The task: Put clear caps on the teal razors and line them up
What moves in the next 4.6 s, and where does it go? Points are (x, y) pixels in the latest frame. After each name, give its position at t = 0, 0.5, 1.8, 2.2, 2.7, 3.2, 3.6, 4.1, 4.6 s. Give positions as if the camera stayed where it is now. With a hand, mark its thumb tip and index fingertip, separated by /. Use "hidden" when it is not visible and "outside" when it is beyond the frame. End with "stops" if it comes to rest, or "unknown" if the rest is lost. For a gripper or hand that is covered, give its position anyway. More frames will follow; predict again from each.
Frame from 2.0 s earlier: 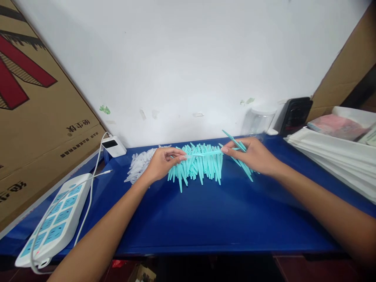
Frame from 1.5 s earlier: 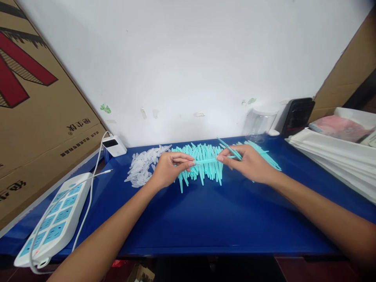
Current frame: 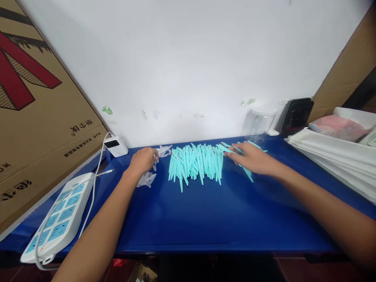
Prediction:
teal razor: (230, 150) (223, 155) (222, 154) (223, 154) (224, 151) (216, 159) (215, 165) hidden hidden
teal razor: hidden hidden hidden hidden (242, 147) (240, 152) (235, 159) (243, 146) (243, 147)
clear razor cap: hidden hidden hidden hidden (178, 150) (195, 160) (199, 166) hidden hidden
left hand: (157, 157)/(157, 158) (164, 156)/(164, 158) (161, 159)/(160, 158) (162, 157)/(161, 157) (177, 151)/(178, 152) (194, 161)/(195, 160) (200, 166)/(200, 165) (167, 153)/(174, 147) (166, 155)/(167, 157)
right hand: (225, 154)/(231, 161) (223, 158)/(230, 169) (222, 158)/(223, 157) (222, 158)/(223, 157) (221, 153)/(221, 154) (218, 161)/(218, 161) (215, 168)/(214, 171) (233, 150)/(241, 157) (243, 150)/(243, 150)

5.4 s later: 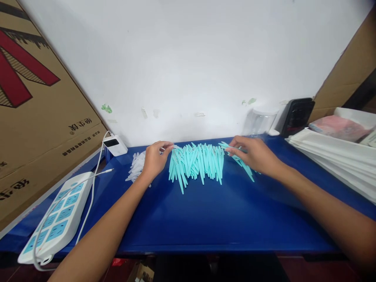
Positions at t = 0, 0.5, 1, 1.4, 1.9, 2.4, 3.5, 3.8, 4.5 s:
teal razor: (230, 149) (214, 162) (209, 166) hidden hidden hidden hidden hidden hidden
bunch of teal razors: hidden hidden hidden hidden hidden hidden (230, 162) (233, 151) (222, 160)
clear razor cap: (175, 146) (196, 159) (200, 164) hidden hidden hidden hidden hidden hidden
left hand: (174, 147)/(174, 146) (194, 160)/(195, 158) (202, 166)/(201, 165) (184, 153)/(186, 152) (168, 146)/(167, 149) stops
right hand: (227, 149)/(230, 152) (218, 165)/(212, 164) (211, 171)/(209, 167) (235, 148)/(235, 142) (218, 161)/(227, 163) (234, 157)/(235, 155) (231, 168)/(234, 172) (232, 159)/(233, 163) (222, 167)/(229, 171)

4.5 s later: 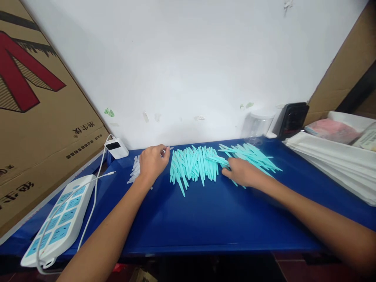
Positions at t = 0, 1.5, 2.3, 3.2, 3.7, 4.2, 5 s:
bunch of teal razors: (222, 161) (226, 149) (232, 151) (233, 151) (232, 151) (233, 151) (229, 156)
clear razor cap: hidden hidden (175, 149) (186, 152) (186, 152) (186, 152) (190, 157)
left hand: (168, 149)/(167, 152) (168, 153)/(168, 151) (175, 149)/(175, 149) (185, 155)/(184, 150) (185, 155)/(183, 150) (185, 155)/(183, 150) (191, 160)/(188, 156)
right hand: (223, 169)/(230, 173) (220, 154)/(227, 160) (220, 155)/(234, 163) (221, 156)/(230, 165) (221, 156)/(230, 165) (221, 156)/(231, 165) (218, 163)/(226, 171)

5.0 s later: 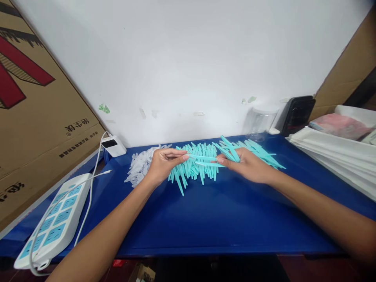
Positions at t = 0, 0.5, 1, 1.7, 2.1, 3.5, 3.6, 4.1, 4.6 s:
bunch of teal razors: (229, 154) (237, 144) (236, 145) (237, 145) (237, 146) (243, 136) (248, 132) (248, 146) (245, 137)
clear razor cap: hidden hidden hidden (166, 150) (191, 156) hidden hidden hidden hidden
left hand: (189, 158)/(186, 153) (162, 150)/(162, 151) (162, 156)/(164, 157) (167, 151)/(165, 152) (189, 156)/(189, 156) (188, 151)/(187, 153) (185, 149)/(184, 152) (182, 147)/(182, 151) (167, 145)/(166, 148)
right hand: (217, 161)/(227, 170) (227, 143)/(237, 154) (224, 145)/(237, 156) (225, 145)/(237, 156) (223, 148)/(228, 157) (236, 138)/(241, 145) (245, 136)/(250, 141) (244, 150)/(254, 154) (239, 140)/(243, 151)

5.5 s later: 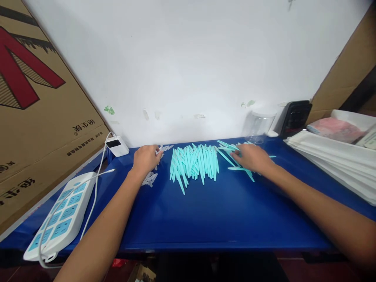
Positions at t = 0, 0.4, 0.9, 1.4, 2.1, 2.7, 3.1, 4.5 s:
bunch of teal razors: (236, 149) (242, 144) hidden hidden hidden hidden hidden hidden
small bunch of teal razors: hidden hidden hidden hidden hidden hidden (235, 158) (268, 154)
right hand: (232, 153)/(239, 156) (237, 150)/(245, 151) (234, 154)/(249, 159) (229, 155)/(238, 158) (233, 155)/(240, 158) (235, 153)/(242, 156) (234, 172)/(246, 171) (259, 171)/(269, 168)

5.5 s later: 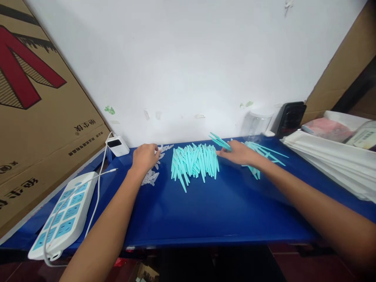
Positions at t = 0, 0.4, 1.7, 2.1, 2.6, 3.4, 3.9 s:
small bunch of teal razors: (224, 145) (224, 147) (227, 151) (225, 153) (232, 148) (232, 144) (233, 142)
left hand: (160, 150)/(157, 151) (162, 157)/(160, 158) (193, 157)/(192, 157) (199, 160)/(197, 160) (180, 149)/(179, 150) (161, 155)/(162, 154) (160, 155)/(159, 155)
right hand: (217, 151)/(228, 155) (221, 150)/(229, 155) (218, 154)/(225, 163) (214, 158)/(223, 167) (228, 153)/(235, 158) (226, 145)/(232, 150) (225, 143)/(230, 149)

